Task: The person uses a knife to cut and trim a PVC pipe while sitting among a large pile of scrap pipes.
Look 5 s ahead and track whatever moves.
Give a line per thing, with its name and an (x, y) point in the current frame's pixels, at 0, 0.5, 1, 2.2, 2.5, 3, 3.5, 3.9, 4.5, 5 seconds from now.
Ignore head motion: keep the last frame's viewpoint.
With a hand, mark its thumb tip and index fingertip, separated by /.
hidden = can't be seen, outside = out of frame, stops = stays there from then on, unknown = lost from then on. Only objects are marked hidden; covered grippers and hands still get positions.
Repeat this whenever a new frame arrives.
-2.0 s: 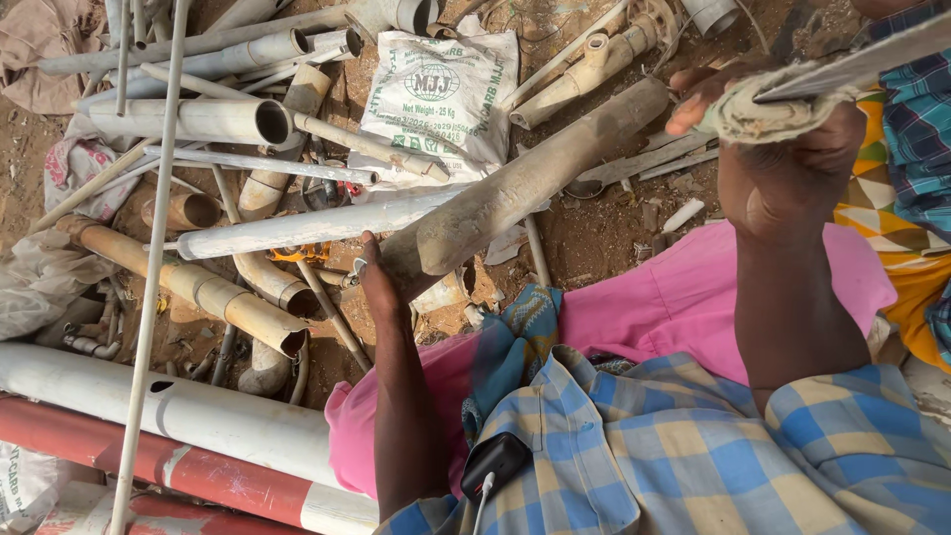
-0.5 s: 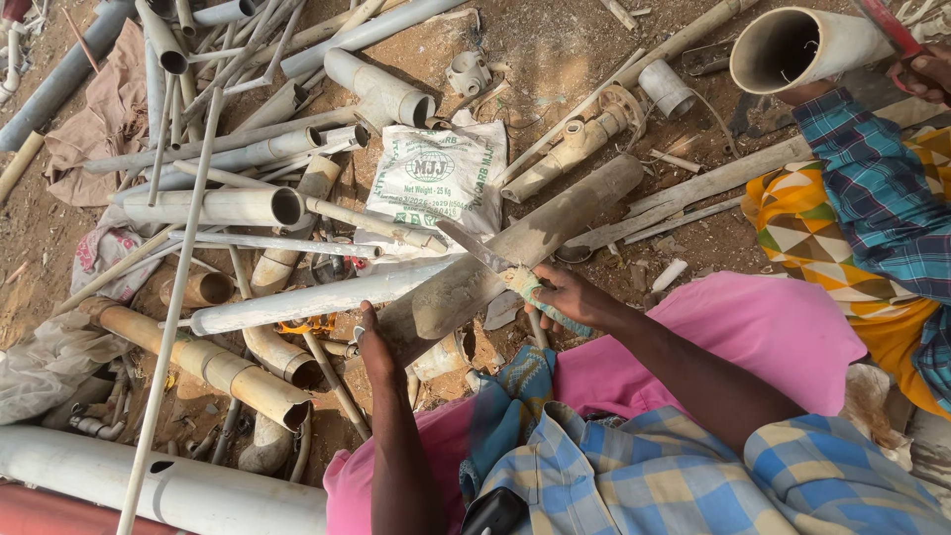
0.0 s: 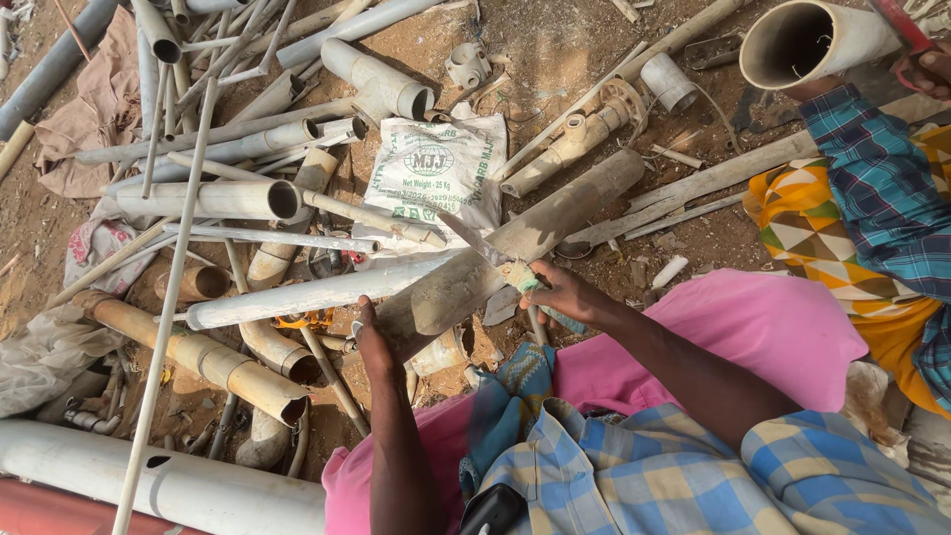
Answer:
dirty grey-brown PVC pipe: (508, 253) (508, 252) (506, 252) (509, 254) (510, 250) (508, 249) (509, 246) (511, 251) (525, 235) (523, 233)
knife with cloth-wrapped handle: (505, 267) (502, 270) (502, 272) (498, 283) (477, 299) (463, 308) (472, 298) (501, 261) (547, 246) (544, 250)
left hand: (360, 300)/(369, 308) (361, 302)/(369, 311) (361, 301)/(377, 310) (363, 300)/(378, 310) (365, 296)/(393, 299) (363, 294)/(395, 294) (353, 297)/(365, 302) (358, 303)/(371, 298) stops
right hand: (527, 298)/(520, 283) (527, 299)/(518, 282) (521, 297)/(515, 287) (521, 309)/(513, 283) (505, 327)/(501, 307) (501, 336)/(497, 310) (500, 327)/(500, 306) (529, 294)/(529, 275) (551, 284)/(555, 268) (551, 290)/(556, 274)

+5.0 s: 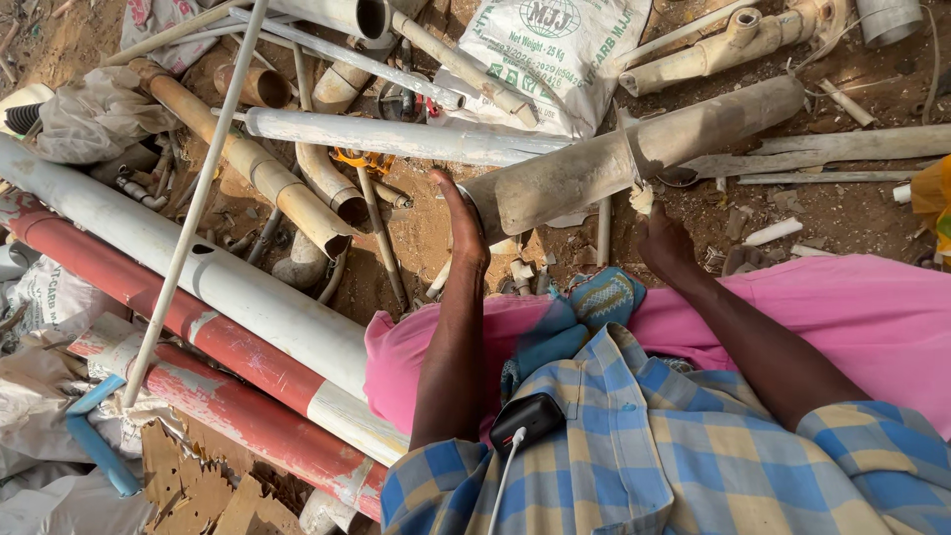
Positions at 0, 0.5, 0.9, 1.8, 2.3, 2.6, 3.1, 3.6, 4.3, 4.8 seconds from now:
dirty grey-brown PVC pipe: (633, 155) (612, 158) (605, 173) (608, 180) (618, 168) (618, 165) (616, 163) (625, 168) (631, 158) (630, 170)
knife with cloth-wrapped handle: (636, 181) (612, 194) (588, 209) (591, 202) (661, 171) (589, 205) (599, 192) (543, 228) (577, 198) (625, 206)
left hand: (437, 183)/(442, 178) (443, 180)/(473, 199) (439, 184)/(471, 199) (438, 195)/(449, 207) (445, 193)/(461, 198) (434, 188)/(435, 192) (424, 185)/(435, 200) (429, 187)/(461, 196) (424, 161)/(480, 186) (484, 164)/(493, 192)
right hand: (627, 227)/(638, 212) (624, 236)/(636, 220) (613, 241)/(627, 215) (612, 238)/(626, 203) (638, 214)/(649, 197) (606, 232)/(620, 209) (608, 230)/(618, 216) (576, 255)/(582, 240) (585, 251)/(588, 227) (625, 240)/(629, 233)

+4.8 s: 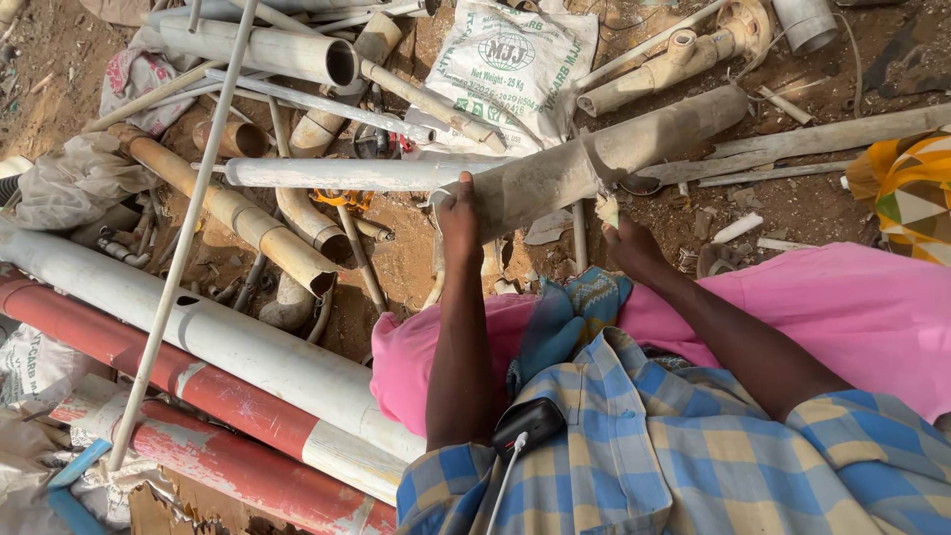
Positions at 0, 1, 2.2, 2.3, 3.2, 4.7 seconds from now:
dirty grey-brown PVC pipe: (600, 158) (634, 119) (600, 139) (599, 137) (614, 136) (568, 144)
knife with cloth-wrapped handle: (602, 193) (551, 185) (624, 165) (630, 164) (615, 169) (778, 82)
left hand: (460, 167)/(473, 194) (532, 214)/(514, 198) (519, 224)/(513, 203) (518, 223)/(515, 202) (528, 210)/(526, 197) (440, 198)/(426, 170)
right hand: (606, 226)/(609, 219) (582, 215)/(586, 219) (641, 188)/(619, 196) (642, 192)/(623, 197) (610, 214)/(617, 181) (733, 126)/(731, 111)

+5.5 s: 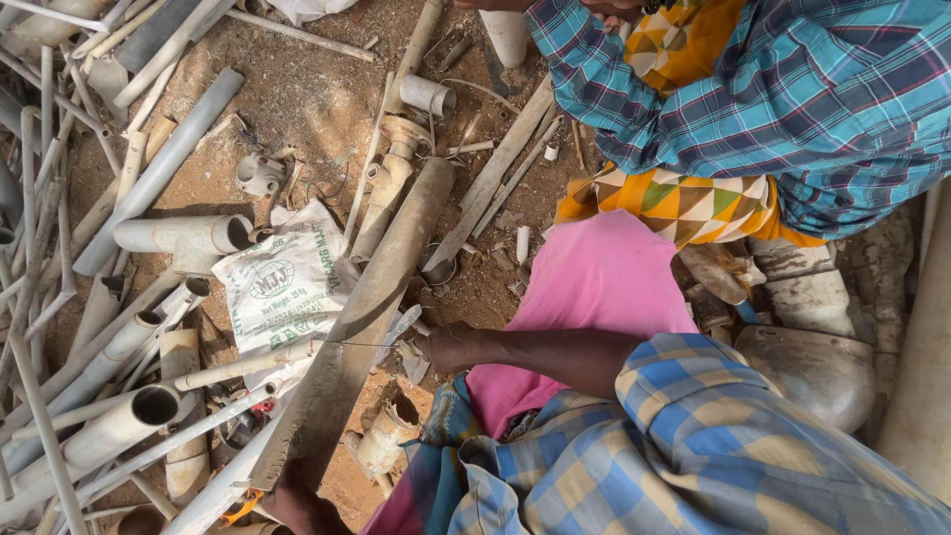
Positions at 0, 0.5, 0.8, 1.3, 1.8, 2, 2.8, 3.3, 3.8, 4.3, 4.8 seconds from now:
dirty grey-brown PVC pipe: (360, 324) (361, 312) (363, 316) (359, 325) (357, 326) (357, 326) (365, 328) (382, 308) stops
knife with cloth-wrapped handle: (389, 346) (405, 223) (387, 259) (392, 328) (394, 331) (394, 330) (386, 334) (369, 372) (374, 367) (417, 326) (429, 320)
left hand: (294, 459)/(278, 445) (300, 450)/(258, 447) (300, 455)/(274, 444) (296, 458)/(283, 441) (299, 458)/(285, 441) (301, 457)/(292, 441) (309, 452)/(300, 444) (263, 439)/(327, 394) (262, 463)/(328, 412) (257, 469)/(323, 409) (255, 469)/(325, 421)
right hand: (435, 360)/(434, 342) (419, 260)/(416, 252) (411, 286)/(409, 276) (425, 348)/(428, 329) (434, 344)/(419, 319) (436, 342)/(414, 314) (420, 355)/(408, 321) (402, 391)/(388, 374) (408, 384)/(393, 367) (444, 350)/(432, 328) (456, 345)/(449, 320)

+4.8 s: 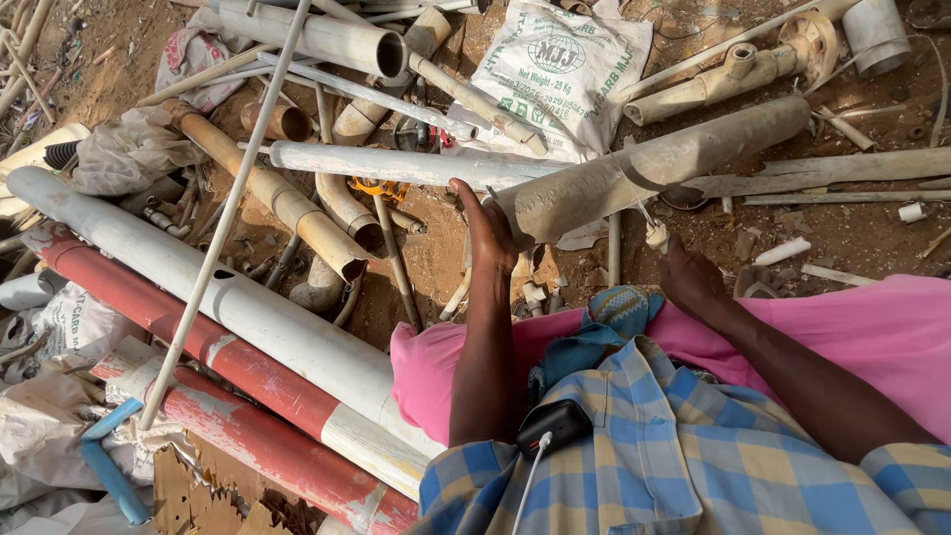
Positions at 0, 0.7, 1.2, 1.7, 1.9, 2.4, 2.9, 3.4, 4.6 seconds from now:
dirty grey-brown PVC pipe: (651, 168) (658, 171) (638, 178) (585, 183) (582, 176) (605, 167) (599, 158) (595, 169) (650, 174)
knife with cloth-wrapped handle: (648, 220) (584, 236) (631, 206) (697, 190) (690, 185) (638, 166) (629, 169) (627, 179) (561, 233)
left hand: (453, 186)/(497, 206) (463, 189)/(472, 195) (447, 200)/(465, 217) (448, 188)/(445, 195) (458, 191)/(454, 200) (449, 192)/(445, 203) (440, 191)/(437, 206) (462, 177)/(457, 198) (452, 207)/(449, 223)
right hand: (646, 260)/(660, 237) (620, 264)/(626, 236) (646, 249)/(655, 231) (679, 203)/(677, 201) (675, 197)/(678, 191) (638, 194)/(647, 192) (634, 195)/(662, 184) (624, 221)/(628, 199) (600, 246)/(616, 239)

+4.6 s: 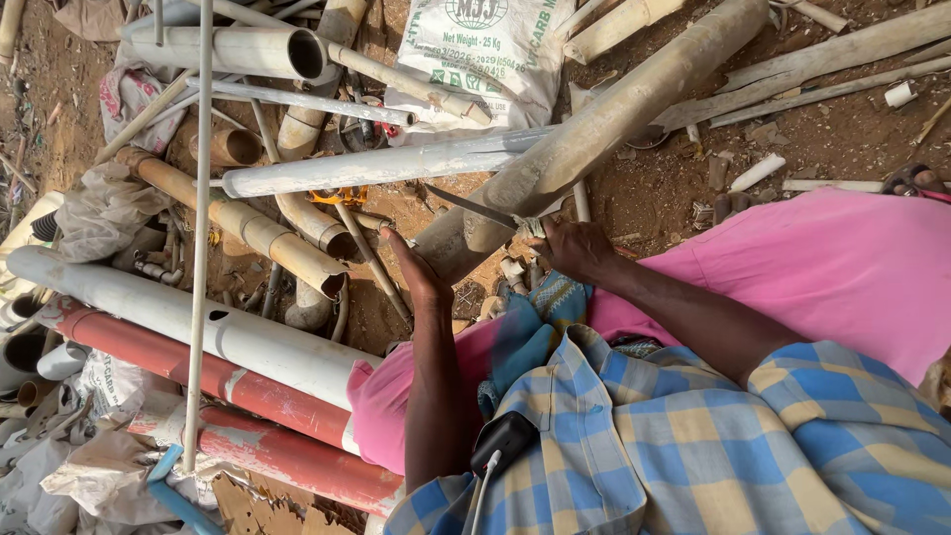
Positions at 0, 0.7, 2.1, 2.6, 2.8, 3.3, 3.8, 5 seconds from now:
dirty grey-brown PVC pipe: (587, 141) (591, 145) (590, 149) (581, 147) (589, 140) (567, 156) (579, 159) (589, 147)
knife with cloth-wrapped handle: (514, 223) (559, 196) (544, 209) (537, 211) (594, 160) (575, 193) (598, 199) (545, 228)
left hand: (390, 235)/(402, 242) (388, 234)/(401, 235) (397, 236)/(404, 239) (394, 232)/(404, 232) (390, 223)/(417, 227) (379, 210)/(427, 244) (390, 205)/(439, 227) (394, 214)/(451, 229)
right hand: (556, 227)/(572, 213) (585, 211)/(602, 198) (557, 234)/(574, 225) (574, 212)/(588, 209) (581, 198)/(600, 211) (571, 216)/(592, 239) (600, 214)/(618, 241) (578, 248)/(599, 261)

